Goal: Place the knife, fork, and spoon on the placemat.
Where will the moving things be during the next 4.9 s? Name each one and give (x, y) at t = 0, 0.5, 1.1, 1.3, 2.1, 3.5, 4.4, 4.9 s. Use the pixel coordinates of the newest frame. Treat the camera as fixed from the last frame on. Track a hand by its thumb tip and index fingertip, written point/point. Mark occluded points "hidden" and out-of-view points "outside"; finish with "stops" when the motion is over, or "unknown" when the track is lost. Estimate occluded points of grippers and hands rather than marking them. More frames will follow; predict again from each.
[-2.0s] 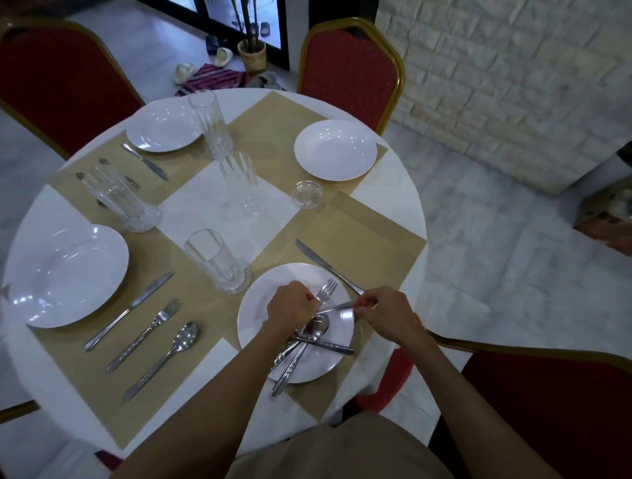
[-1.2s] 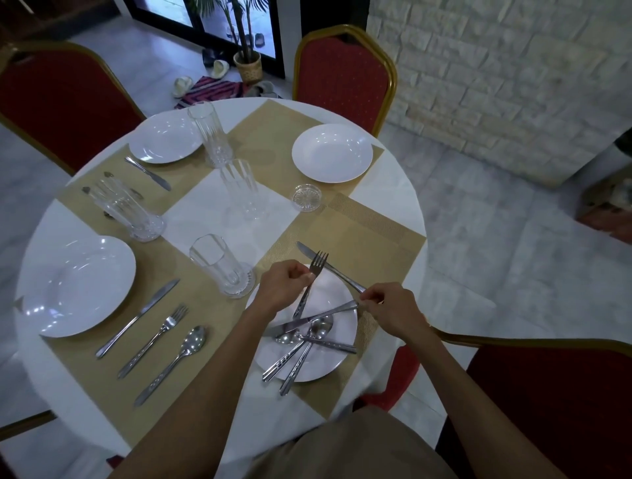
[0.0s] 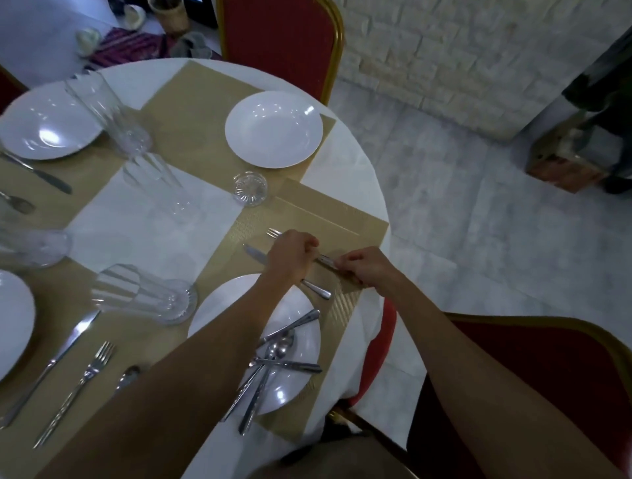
silver spoon: (280, 364) (280, 364) (280, 364) (280, 364) (280, 364) (305, 280) (319, 228) (319, 230)
left hand: (316, 251)/(317, 245) (319, 258)/(319, 256) (321, 258)/(317, 255) (320, 257)/(316, 254) (265, 311)/(265, 310) (264, 275)/(271, 283) (308, 221)/(302, 203) (304, 224)/(303, 207)
right hand: (337, 264)/(337, 266) (343, 273)/(342, 264) (342, 270)/(340, 264) (344, 268)/(341, 263) (326, 300)/(323, 299) (336, 285)/(330, 296) (362, 240)/(357, 243) (358, 237)/(360, 244)

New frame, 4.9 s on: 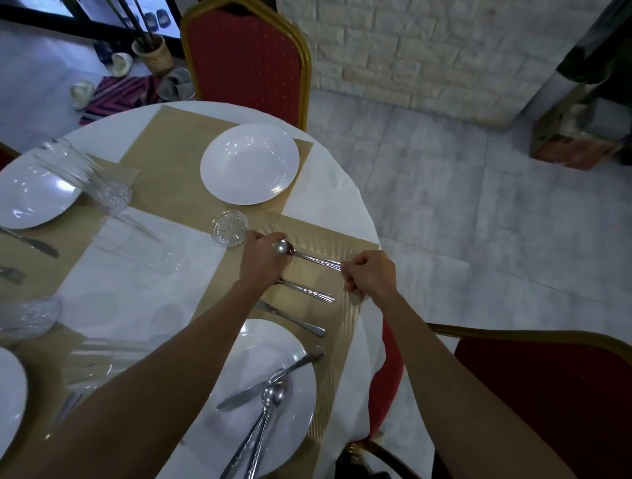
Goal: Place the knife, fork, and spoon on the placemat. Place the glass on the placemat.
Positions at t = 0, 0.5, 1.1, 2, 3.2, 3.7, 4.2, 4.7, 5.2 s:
tall clear glass: (138, 245) (138, 245) (138, 245) (195, 203) (214, 210) stops
silver table knife: (271, 379) (271, 379) (271, 379) (271, 379) (271, 379) (264, 385) (264, 384) (284, 389) (355, 415)
silver fork: (247, 441) (247, 441) (247, 441) (247, 441) (247, 441) (247, 441) (266, 424) (252, 452) (345, 461)
silver spoon: (264, 429) (264, 429) (264, 429) (264, 429) (264, 429) (264, 429) (267, 430) (243, 449) (330, 444)
left hand: (288, 260)/(285, 241) (286, 262)/(277, 239) (114, 245)/(119, 230) (138, 202)/(156, 188) (174, 231)/(171, 214) (234, 408)/(238, 423) (263, 440)/(255, 449) (252, 448)/outside (346, 461)/(344, 475)
right hand: (346, 266)/(349, 273) (346, 257)/(349, 264) (174, 235)/(175, 236) (164, 214)/(185, 186) (207, 234)/(229, 203) (270, 368)/(264, 368) (295, 385)/(295, 377) (291, 428)/(300, 429) (365, 467)/outside

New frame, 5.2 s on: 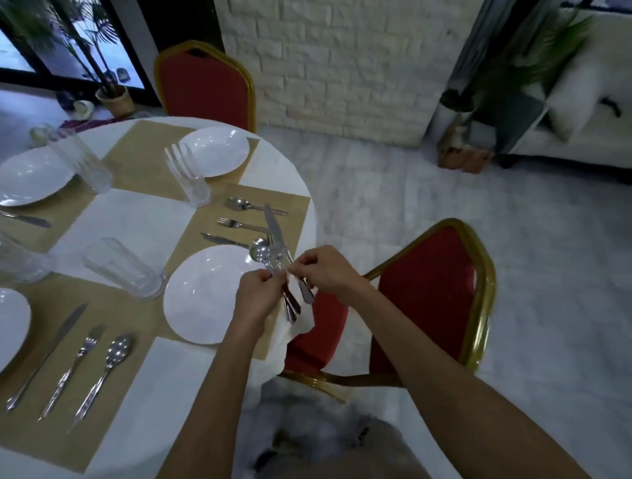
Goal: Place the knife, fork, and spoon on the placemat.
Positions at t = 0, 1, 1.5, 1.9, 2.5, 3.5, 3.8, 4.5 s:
silver table knife: (286, 253) (466, 144) (416, 107) (351, 96) (258, 97) (171, 140) (170, 146) (167, 145)
silver fork: (282, 279) (451, 164) (408, 129) (349, 121) (266, 108) (183, 127) stops
silver spoon: (274, 277) (437, 173) (399, 138) (345, 131) (264, 119) (185, 138) stops
left hand: (281, 271)/(282, 288) (449, 166)/(452, 168) (406, 127)/(406, 129) (347, 117)/(349, 122) (268, 107)/(269, 111) (178, 127)/(181, 129) (174, 129)/(177, 134) (175, 128)/(177, 132)
right hand: (291, 267)/(296, 277) (462, 154)/(461, 160) (417, 116)/(417, 118) (354, 103)/(355, 103) (266, 103)/(267, 102) (176, 136)/(180, 138) (173, 141)/(174, 141) (172, 143)/(171, 142)

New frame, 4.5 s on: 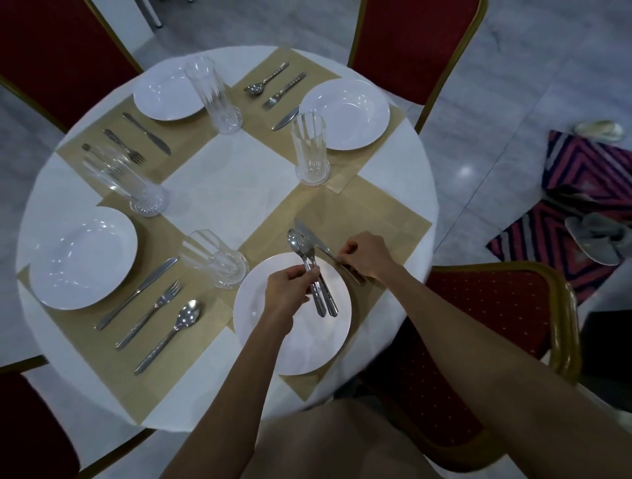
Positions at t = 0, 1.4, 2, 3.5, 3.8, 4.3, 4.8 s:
silver fork: (317, 275) (371, 226) (360, 223) (359, 233) stops
silver spoon: (307, 272) (325, 254) (327, 253) (363, 212) (370, 209) stops
left hand: (316, 267)/(317, 268) (333, 253)/(336, 256) (331, 249)/(334, 258) (366, 212)/(369, 222) (370, 208)/(371, 218) (378, 217)/(385, 211) (377, 217)/(378, 212)
right hand: (336, 259)/(342, 259) (385, 244)/(388, 244) (373, 238)/(376, 234) (389, 235)/(389, 232) (397, 227)/(394, 227) (409, 233)/(408, 228) (402, 233)/(400, 229)

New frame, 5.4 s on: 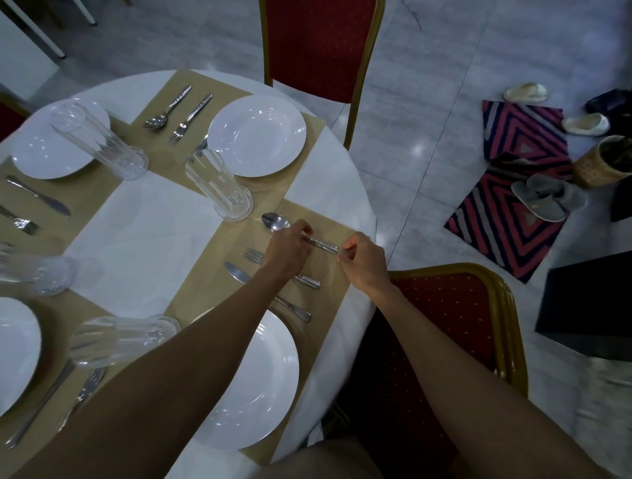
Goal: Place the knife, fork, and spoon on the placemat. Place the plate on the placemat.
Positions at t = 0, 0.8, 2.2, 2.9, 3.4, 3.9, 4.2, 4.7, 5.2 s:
left hand: (308, 243)/(310, 236) (293, 273)/(296, 265) (266, 293)/(269, 286) (268, 297)/(273, 288) (275, 296)/(278, 287) (258, 308)/(258, 300) (204, 370)/(205, 362) (173, 431)/(177, 420) (174, 420)/(178, 393)
right hand: (344, 252)/(346, 249) (320, 284)/(321, 278) (307, 312)/(307, 308) (312, 319)/(309, 312) (311, 320)/(309, 312) (302, 317)/(299, 307) (256, 346)/(253, 335) (282, 386)/(296, 359) (285, 393)/(294, 372)

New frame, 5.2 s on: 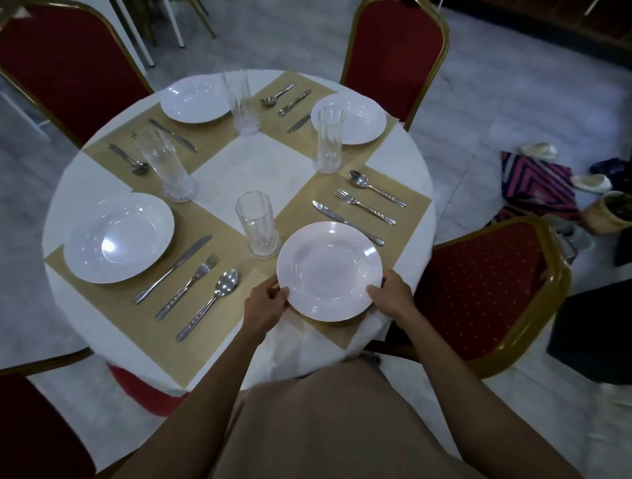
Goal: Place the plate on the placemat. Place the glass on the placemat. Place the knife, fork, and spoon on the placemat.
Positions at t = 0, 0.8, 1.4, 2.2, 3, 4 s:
left hand: (286, 288)/(287, 272) (238, 245)/(239, 220) (244, 246)/(244, 228) (261, 264)/(269, 256) (355, 205)/(359, 204) (368, 203)/(370, 200)
right hand: (370, 286)/(374, 278) (259, 236)/(269, 199) (247, 240)/(264, 213) (301, 240)/(314, 221) (395, 240)/(389, 235) (400, 227)/(398, 222)

